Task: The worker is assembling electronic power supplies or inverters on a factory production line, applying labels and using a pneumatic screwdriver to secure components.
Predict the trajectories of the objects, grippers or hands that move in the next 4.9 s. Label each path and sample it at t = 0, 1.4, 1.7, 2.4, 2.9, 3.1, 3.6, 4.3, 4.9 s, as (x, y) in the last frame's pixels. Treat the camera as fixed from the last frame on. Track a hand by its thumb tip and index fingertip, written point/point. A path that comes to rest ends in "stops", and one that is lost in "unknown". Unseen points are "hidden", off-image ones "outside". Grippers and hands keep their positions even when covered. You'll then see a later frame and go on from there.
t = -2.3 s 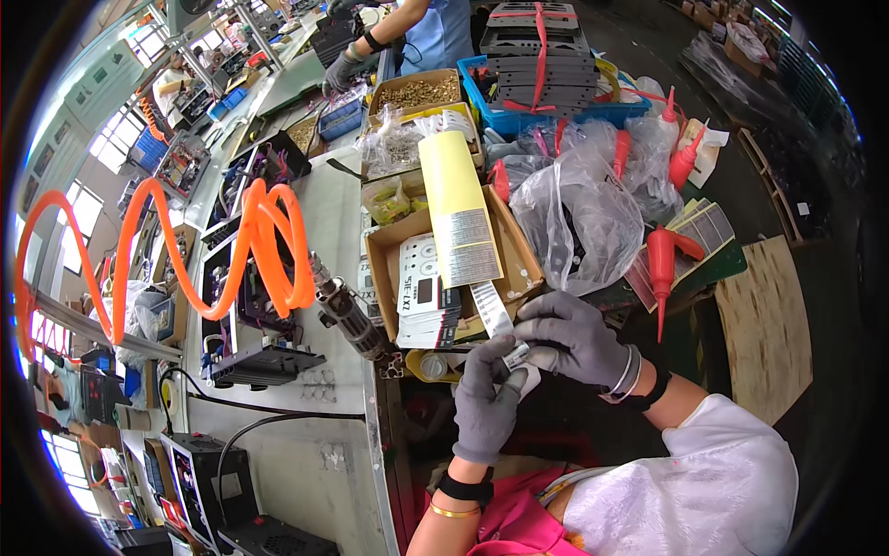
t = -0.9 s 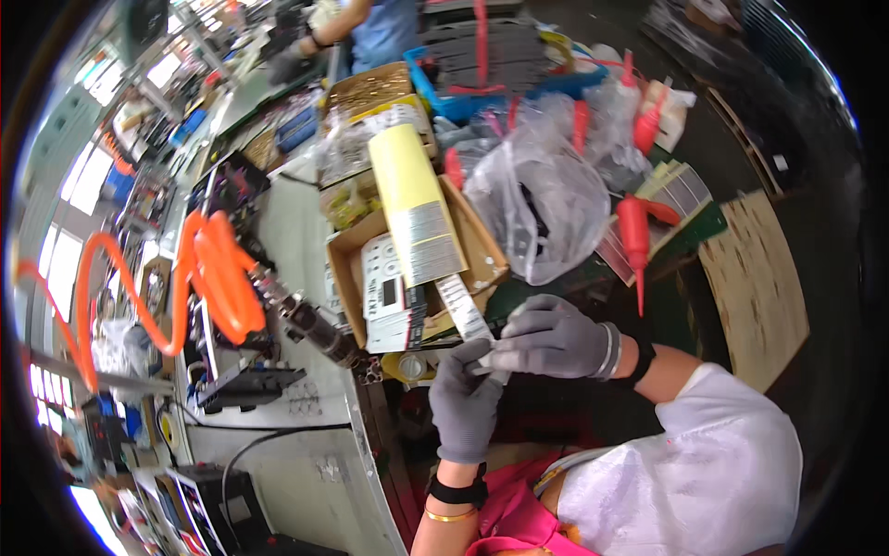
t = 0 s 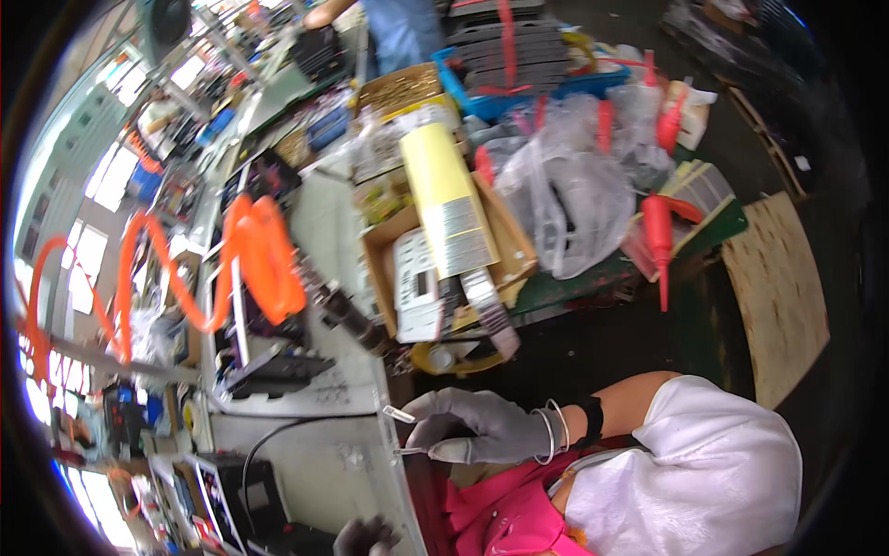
black open inverter chassis with purple circuit board: (294, 542) outside outside outside stops
black open inverter chassis with purple circuit board: (239, 498) (239, 498) (239, 498) (239, 498) (239, 498) (239, 498) (241, 489) (270, 523) (257, 534)
small silver label: (399, 414) (307, 536) (308, 536) (310, 541) (310, 541) (310, 541) hidden hidden hidden
small silver label: (407, 452) hidden hidden hidden hidden hidden hidden hidden (267, 484)
left hand: (389, 534)/(370, 512) outside outside outside unknown
right hand: (439, 453)/(410, 412) (319, 537)/(322, 535) (318, 537)/(324, 536) (327, 524)/(335, 510) (272, 544)/(252, 535) (281, 501)/(265, 484) (221, 446)/(213, 436) (319, 481)/(311, 476) (269, 484)/(264, 475)

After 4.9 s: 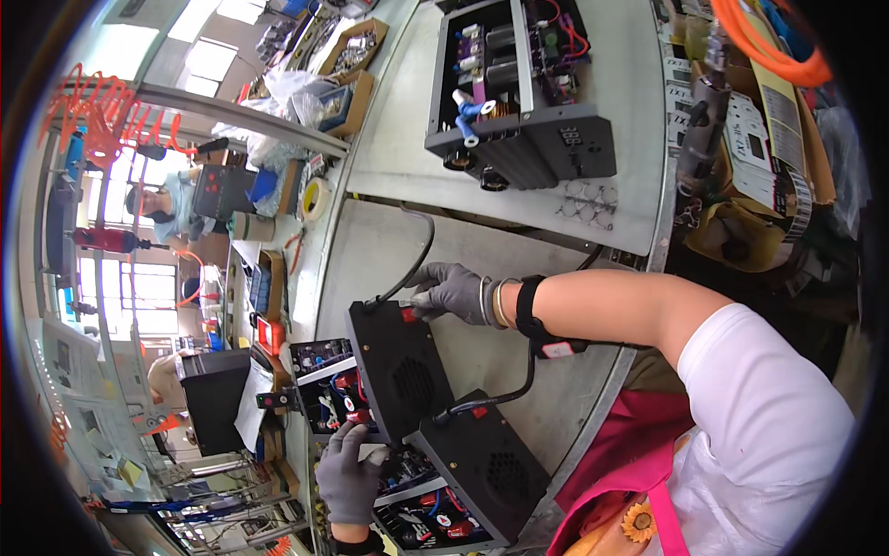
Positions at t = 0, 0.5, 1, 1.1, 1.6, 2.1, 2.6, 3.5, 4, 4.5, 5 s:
black open inverter chassis with purple circuit board: (456, 484) (456, 484) (456, 484) (456, 484) (456, 484) (456, 484) (456, 484) (449, 506) (490, 421) (508, 405) (496, 417)
black open inverter chassis with purple circuit board: (372, 378) (374, 378) (375, 382) (375, 382) (375, 382) (376, 382) (375, 377) (363, 369) (363, 369) (371, 362) (336, 434)
small silver label: (404, 303) (388, 307) (384, 310) (385, 310) (383, 311) hidden hidden hidden hidden hidden hidden
left hand: (390, 450)/(361, 430) (393, 451)/(361, 431) (391, 453)/(358, 431) (391, 453)/(359, 432) (391, 451)/(360, 430) (391, 453)/(361, 431) (389, 448)/(359, 427) (411, 528)/(381, 515) (310, 456)/(309, 447) (320, 384)/(307, 368) (325, 460)/(307, 454)
right hand: (410, 304)/(404, 290) (394, 302)/(387, 286) (386, 306)/(383, 290) (387, 307)/(384, 290) (389, 309)/(385, 290) (390, 311)/(387, 289) (389, 303)/(380, 278) (467, 514)/(448, 463) (590, 404)/(553, 392) (568, 418)/(564, 370) (559, 417)/(570, 350)

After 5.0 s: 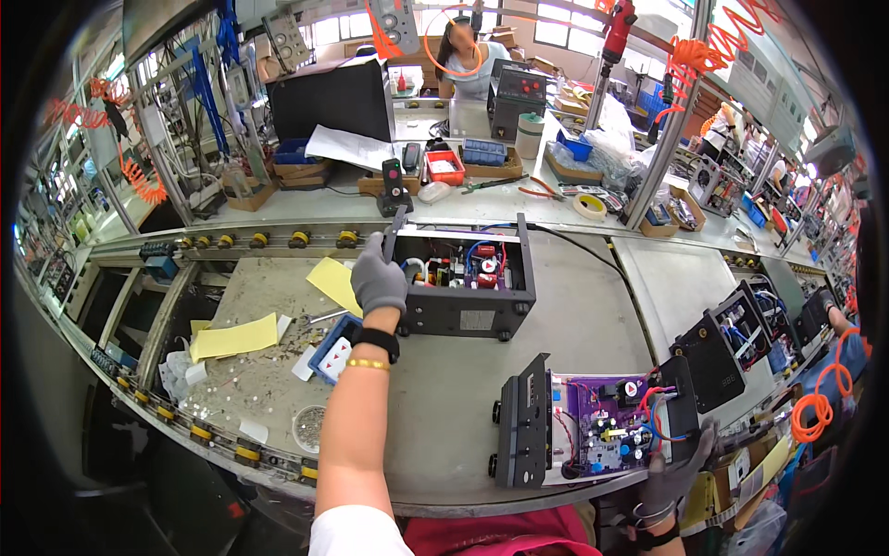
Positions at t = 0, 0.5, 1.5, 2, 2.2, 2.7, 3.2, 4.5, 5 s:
black open inverter chassis with purple circuit board: (594, 424) (600, 426) (635, 370) (642, 338) (643, 338) (636, 338) (643, 339) (633, 350) (633, 350)
black open inverter chassis with purple circuit board: (458, 281) (467, 336) (500, 384) (508, 375) (528, 350) (579, 360) (590, 362) (631, 392) (631, 392)
left hand: (384, 262)/(380, 236) (336, 353)/(340, 340) (467, 496)/(412, 431) (470, 468)/(417, 425) (503, 444)/(437, 386) (535, 453)/(532, 433) (552, 431)/(572, 434) (534, 436)/(544, 430) (530, 438)/(538, 429)
right hand: (654, 451)/(708, 421) (680, 451)/(706, 429) (671, 405)/(692, 364) (628, 406)/(651, 373) (632, 395)/(656, 359) (661, 388)/(682, 365) (652, 394)/(681, 365) (742, 486)/(745, 481) (721, 475)/(732, 460)

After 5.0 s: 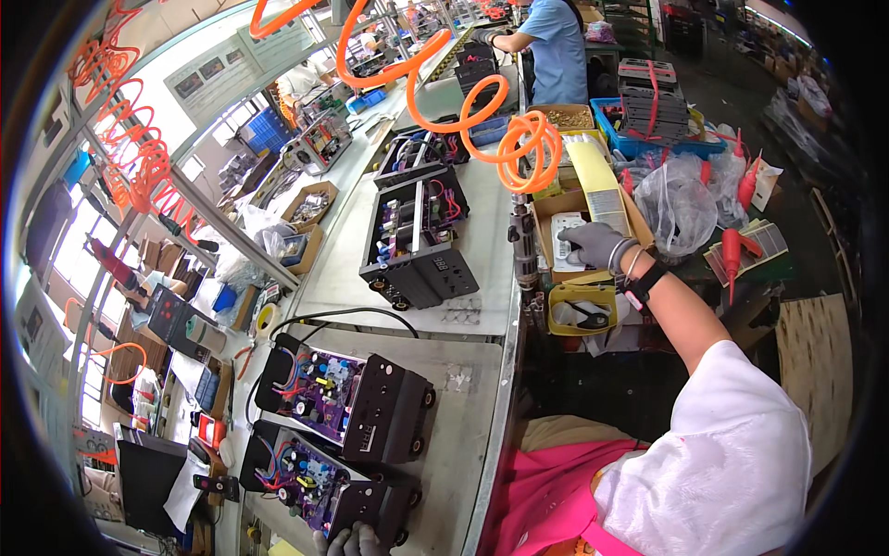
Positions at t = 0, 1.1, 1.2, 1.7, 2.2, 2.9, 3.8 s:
white ZX7-315 front panel sticker: (568, 240) (444, 476) (442, 477) (434, 475) (436, 474) (411, 484) (420, 483)
left hand: (373, 535)/(367, 528) (425, 497)/(446, 473) (428, 497)/(444, 472) (446, 495)/(434, 483) (428, 505)/(442, 486) (404, 502)/(425, 473) (428, 499)/(438, 476)
right hand: (571, 257)/(562, 237) (463, 500)/(441, 486) (461, 495)/(440, 480) (465, 495)/(441, 481) (464, 497)/(439, 482) (434, 504)/(408, 492) (465, 490)/(429, 478)

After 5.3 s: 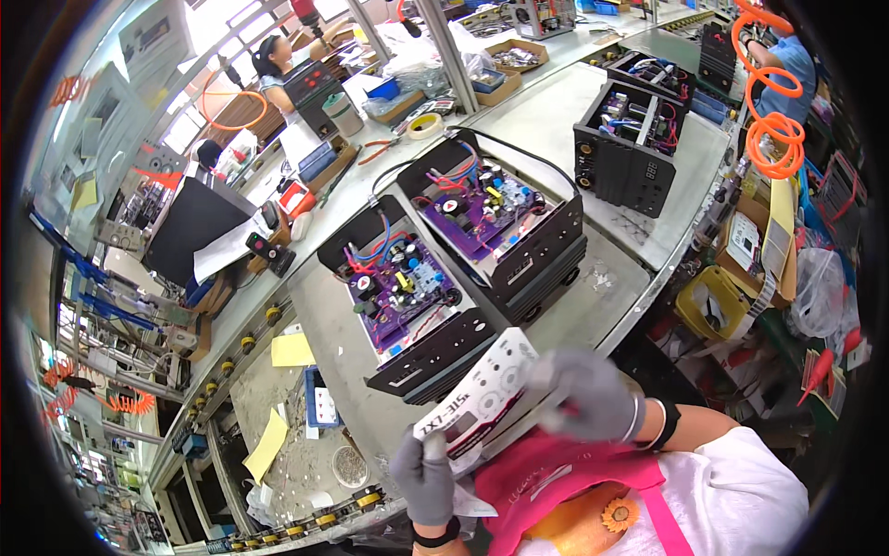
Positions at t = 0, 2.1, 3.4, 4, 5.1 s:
white ZX7-315 front panel sticker: (476, 395) (435, 363) (433, 353) stops
white ZX7-315 front panel sticker: (743, 240) (743, 240) (741, 239) (560, 353) (542, 357)
white sticker backing paper: (469, 500) (417, 453) hidden (569, 462) (551, 461)
left hand: (432, 430)/(441, 427) (394, 386)/(385, 401) (403, 422)/(366, 406) (566, 380)/(579, 373) (540, 391)/(557, 379)
right hand: (539, 420)/(526, 385) (487, 330)/(491, 330) (746, 243)/(746, 239) (590, 388)/(584, 370) (575, 403)/(565, 375)

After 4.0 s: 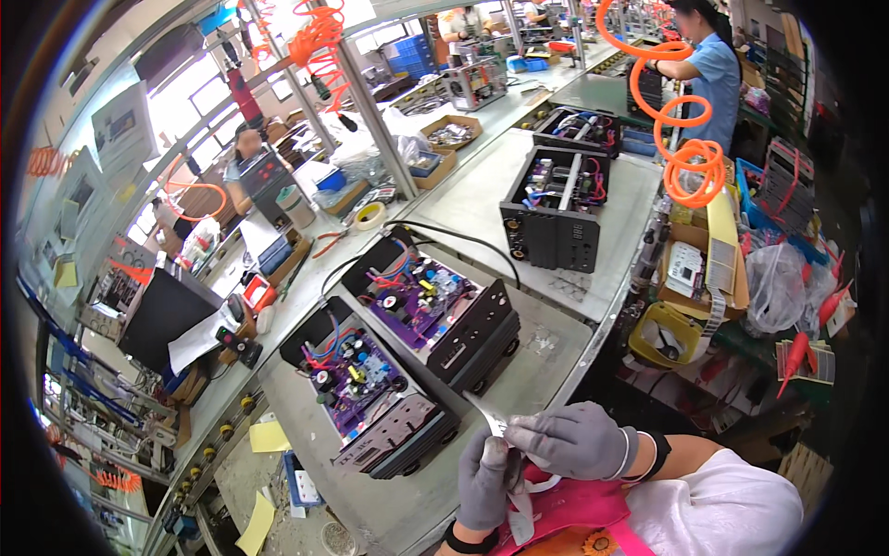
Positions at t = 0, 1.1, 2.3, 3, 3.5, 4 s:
white ZX7-315 front panel sticker: (495, 421) (456, 429) (437, 438) (454, 451) (518, 380) (497, 377)
white sticker backing paper: (522, 512) (506, 513) (502, 516) (499, 503) (434, 495) (497, 497)
left hand: (503, 444)/(520, 435) (485, 456)/(501, 443) (490, 460)/(495, 445) (491, 466)/(497, 457) (403, 477)/(408, 468) (484, 438)/(481, 421)
right hand: (530, 447)/(518, 433) (521, 461)/(503, 440) (521, 463)/(496, 446) (518, 444)/(506, 432) (580, 348)/(573, 346) (548, 372)/(545, 345)

